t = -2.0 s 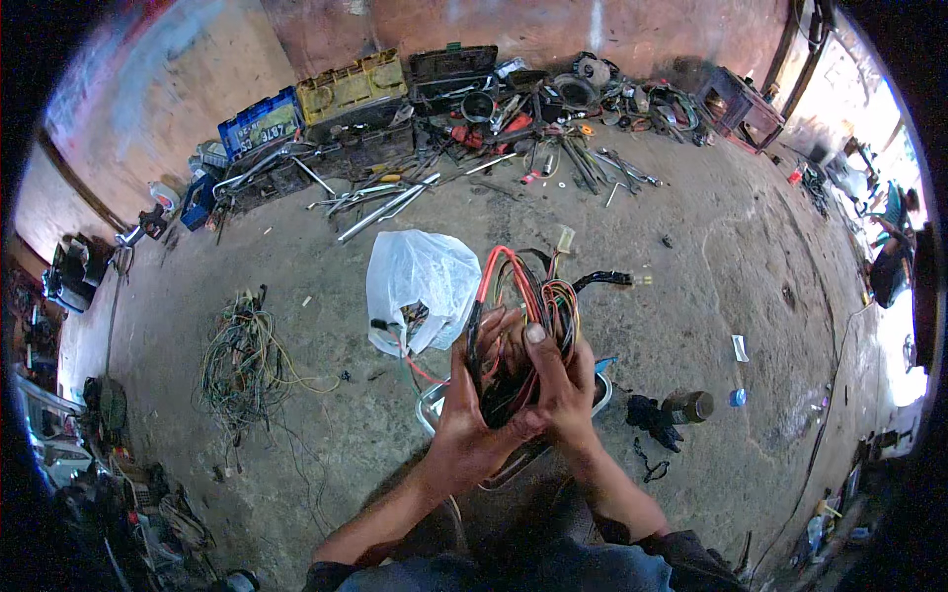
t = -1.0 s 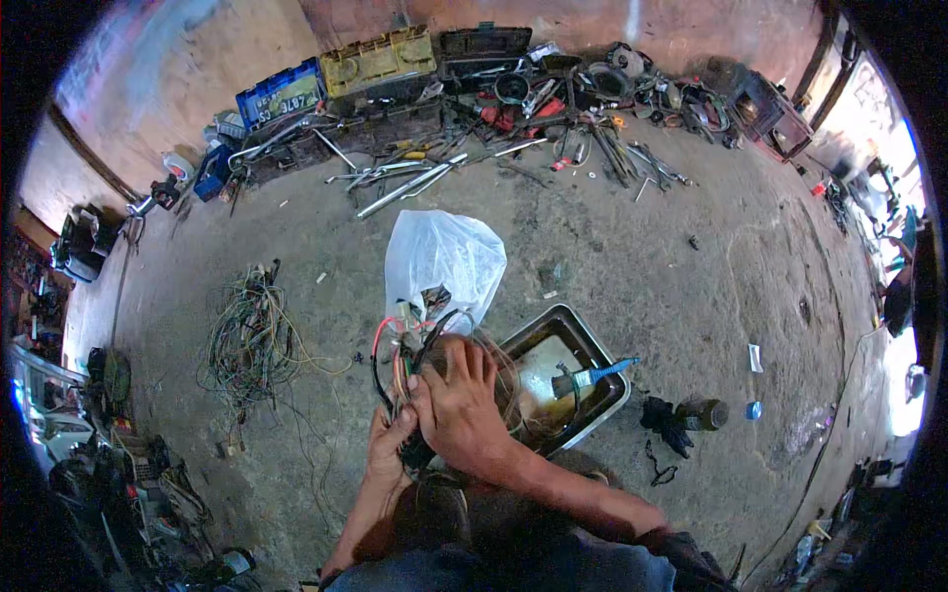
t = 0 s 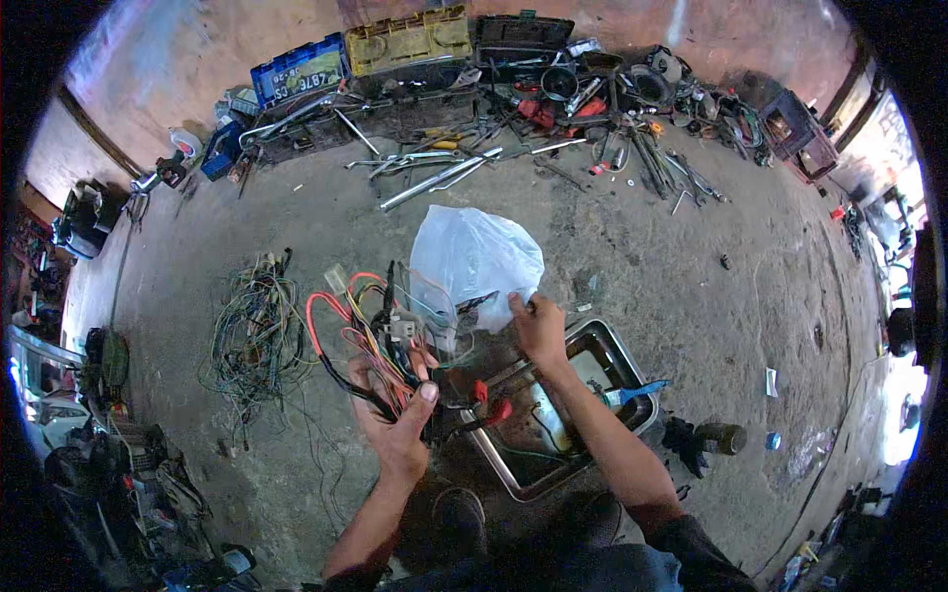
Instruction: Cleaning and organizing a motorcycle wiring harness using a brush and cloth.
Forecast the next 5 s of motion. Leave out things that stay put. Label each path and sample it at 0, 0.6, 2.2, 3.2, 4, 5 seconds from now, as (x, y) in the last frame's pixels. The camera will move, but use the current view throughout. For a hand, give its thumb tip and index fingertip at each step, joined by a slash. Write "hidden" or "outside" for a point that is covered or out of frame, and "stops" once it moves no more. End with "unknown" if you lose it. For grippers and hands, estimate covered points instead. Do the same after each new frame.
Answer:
multicolored wiring harness: (393, 363) (496, 355) (496, 352) (498, 338) (488, 334) (471, 324)
white plastic bag: (474, 266) (492, 266) (497, 275) (465, 274) (486, 269) (487, 269)
left hand: (430, 390)/(392, 355) (497, 392)/(491, 345) (482, 346)/(464, 309) (482, 348)/(490, 308) (451, 316)/(468, 304) (431, 332)/(445, 328)
right hand: (512, 298)/(521, 308) (550, 302)/(546, 307) (563, 319)/(573, 291) (494, 262)/(492, 251) (515, 307)/(495, 287) (564, 285)/(555, 290)

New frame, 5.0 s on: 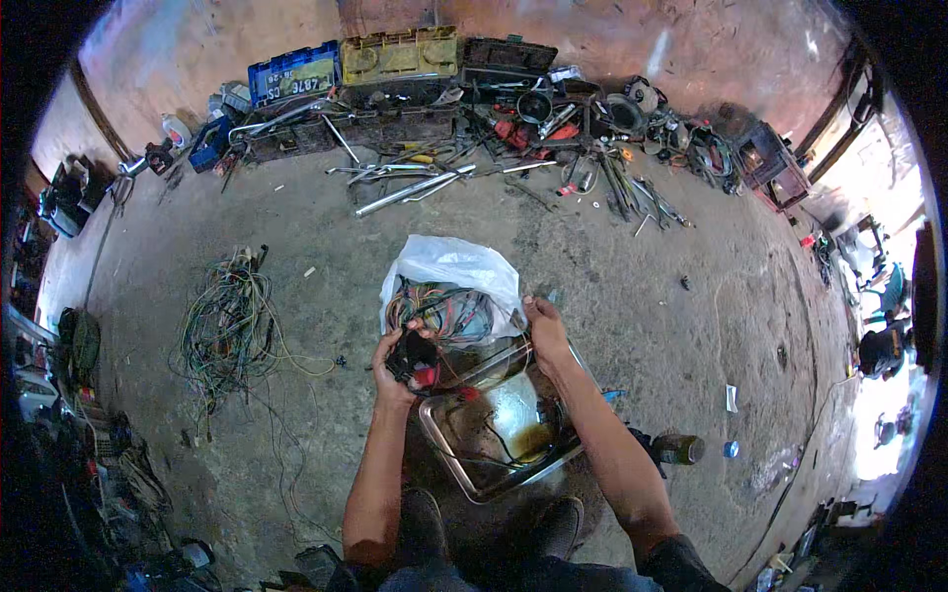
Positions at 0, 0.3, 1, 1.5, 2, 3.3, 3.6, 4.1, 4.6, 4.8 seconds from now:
multicolored wiring harness: (432, 326) (438, 335) (466, 327) (471, 333) (457, 341) stops
white plastic bag: (452, 278) (451, 282) (464, 281) (469, 287) (469, 295) stops
blue-handled paintbrush: (609, 397) (609, 397) (609, 397) (609, 397) (609, 397) (609, 397) (590, 392) (569, 390) (489, 435) (504, 440)
left hand: (394, 331)/(408, 328) (404, 335)/(413, 325) (423, 271)/(443, 275) (454, 280)/(446, 271) (397, 376)/(400, 368) (426, 433)/(426, 434) (431, 413)/(428, 415) (429, 410)/(436, 410) (440, 412)/(446, 409) (439, 413)/(444, 407)
right hand: (523, 295)/(515, 301) (499, 320)/(507, 317) (525, 337)/(522, 337) (531, 350)/(528, 346) (601, 420)/(603, 409) (610, 408)/(637, 394) (593, 402)/(603, 390) (600, 410)/(597, 387) (515, 456)/(513, 451) (529, 448)/(528, 452)

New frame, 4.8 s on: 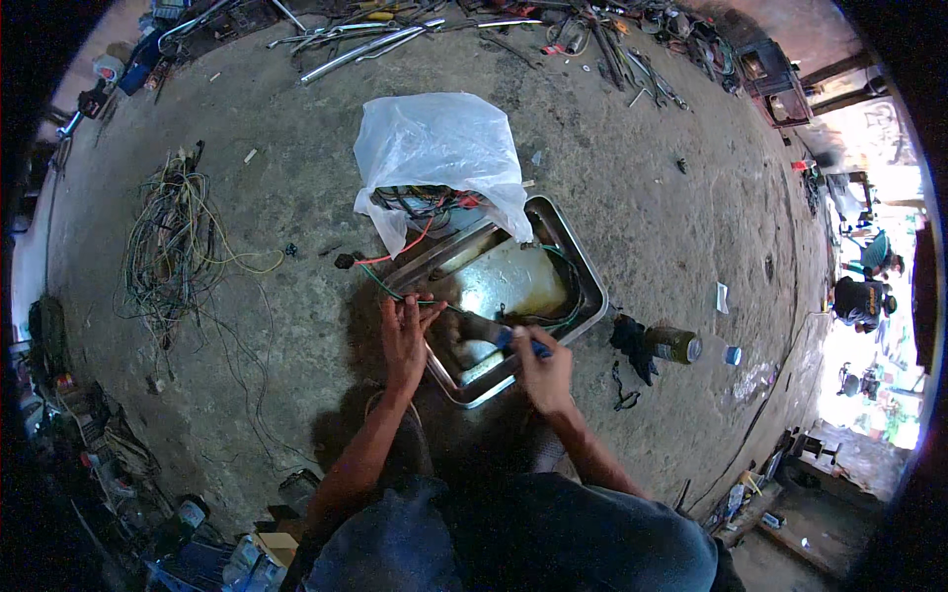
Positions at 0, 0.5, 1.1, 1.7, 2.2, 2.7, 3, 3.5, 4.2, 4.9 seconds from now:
blue-handled paintbrush: (504, 337) (524, 340) (519, 347) (603, 350) (581, 327) (576, 310) (560, 315) (543, 329) (598, 302) (555, 336)
left hand: (408, 298)/(413, 290) (428, 306)/(429, 310) (425, 306)/(406, 310) (519, 352)/(511, 320) (497, 325)/(492, 319) (498, 324)/(494, 316) (495, 325)/(492, 316) (494, 325)/(492, 314) (478, 330)/(475, 320) (505, 333)/(503, 315)
right hand: (516, 336)/(515, 341) (530, 341)/(526, 348) (509, 347)/(508, 346) (583, 340)/(579, 350) (568, 321)/(572, 302) (563, 307)/(570, 297) (555, 314)/(552, 300) (540, 328)/(531, 308) (583, 303)/(582, 287) (528, 333)/(527, 319)

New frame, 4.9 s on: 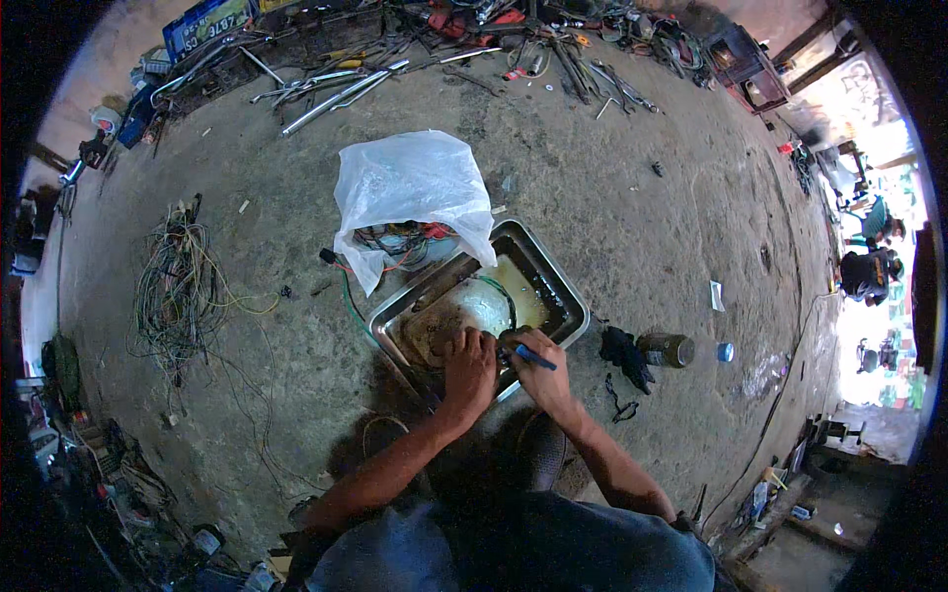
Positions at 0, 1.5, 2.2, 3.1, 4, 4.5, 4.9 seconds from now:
blue-handled paintbrush: (526, 352) (548, 329) (552, 331) (532, 370) (535, 352) (531, 355) (524, 366)
right hand: (513, 354)/(511, 340) (529, 332)/(530, 316) (538, 332)/(539, 317) (526, 364)/(521, 345) (529, 357)/(525, 340) (515, 349)/(519, 335) (512, 357)/(514, 342)

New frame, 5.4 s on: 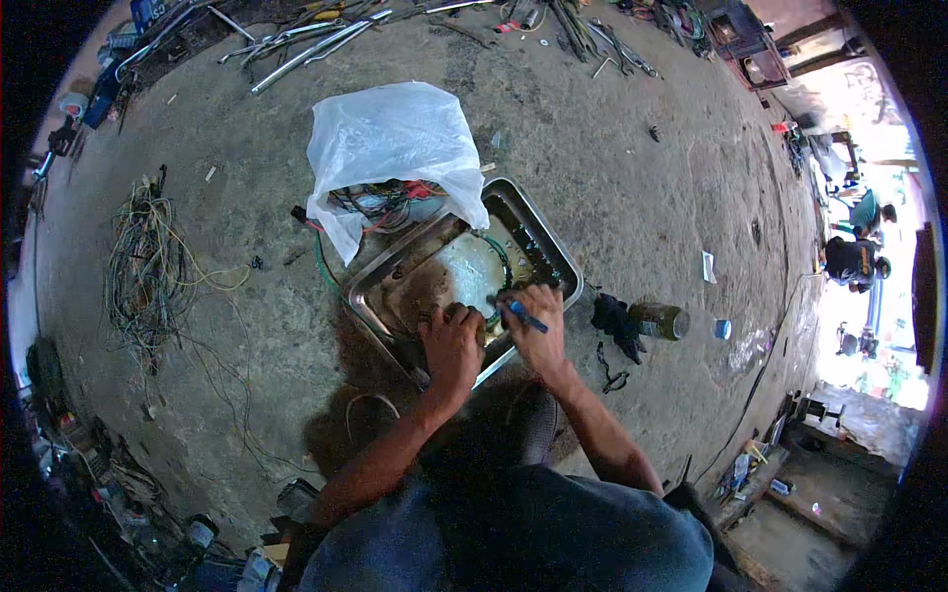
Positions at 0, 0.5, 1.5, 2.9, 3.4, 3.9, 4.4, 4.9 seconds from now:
blue-handled paintbrush: (518, 311) (540, 291) (510, 324) (530, 278) (541, 264) (529, 246) (534, 255) (547, 273)
left hand: (478, 334)/(478, 325) (480, 332)/(477, 324) (479, 328)/(475, 323) (497, 319)/(494, 301) (500, 311)/(502, 297) (498, 308)/(499, 297) (496, 306)/(498, 297) (498, 313)/(498, 302)
right hand: (510, 319)/(508, 301) (533, 304)/(526, 282) (513, 321)/(500, 307) (515, 273)/(518, 268) (520, 269)/(524, 266) (512, 252)/(520, 242) (516, 262)/(530, 256) (522, 278)/(527, 278)

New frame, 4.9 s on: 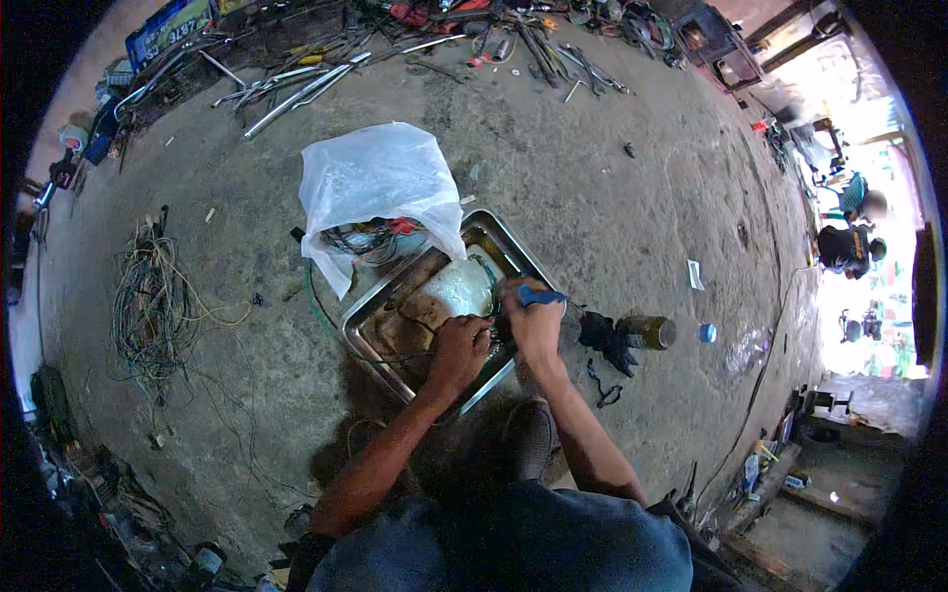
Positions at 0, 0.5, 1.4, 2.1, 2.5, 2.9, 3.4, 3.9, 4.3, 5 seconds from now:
blue-handled paintbrush: (530, 296) (514, 329) (524, 316) (501, 322) (508, 330) (494, 341) (526, 317) (503, 347) (519, 310) (580, 326)
left hand: (486, 338)/(486, 327) (478, 341)/(471, 331) (427, 362)/(413, 340) (443, 340)/(440, 322) (445, 336)/(436, 332) (442, 336)/(436, 330) (445, 336)/(435, 328) (440, 335)/(433, 324) (442, 336)/(433, 321) (484, 335)/(482, 318)
right hand: (506, 303)/(511, 302) (494, 330)/(497, 323) (494, 313)/(501, 305) (483, 325)/(486, 318) (490, 330)/(490, 321) (485, 353)/(479, 333) (517, 320)/(518, 307) (501, 350)/(491, 332) (511, 313)/(509, 293) (557, 312)/(557, 305)

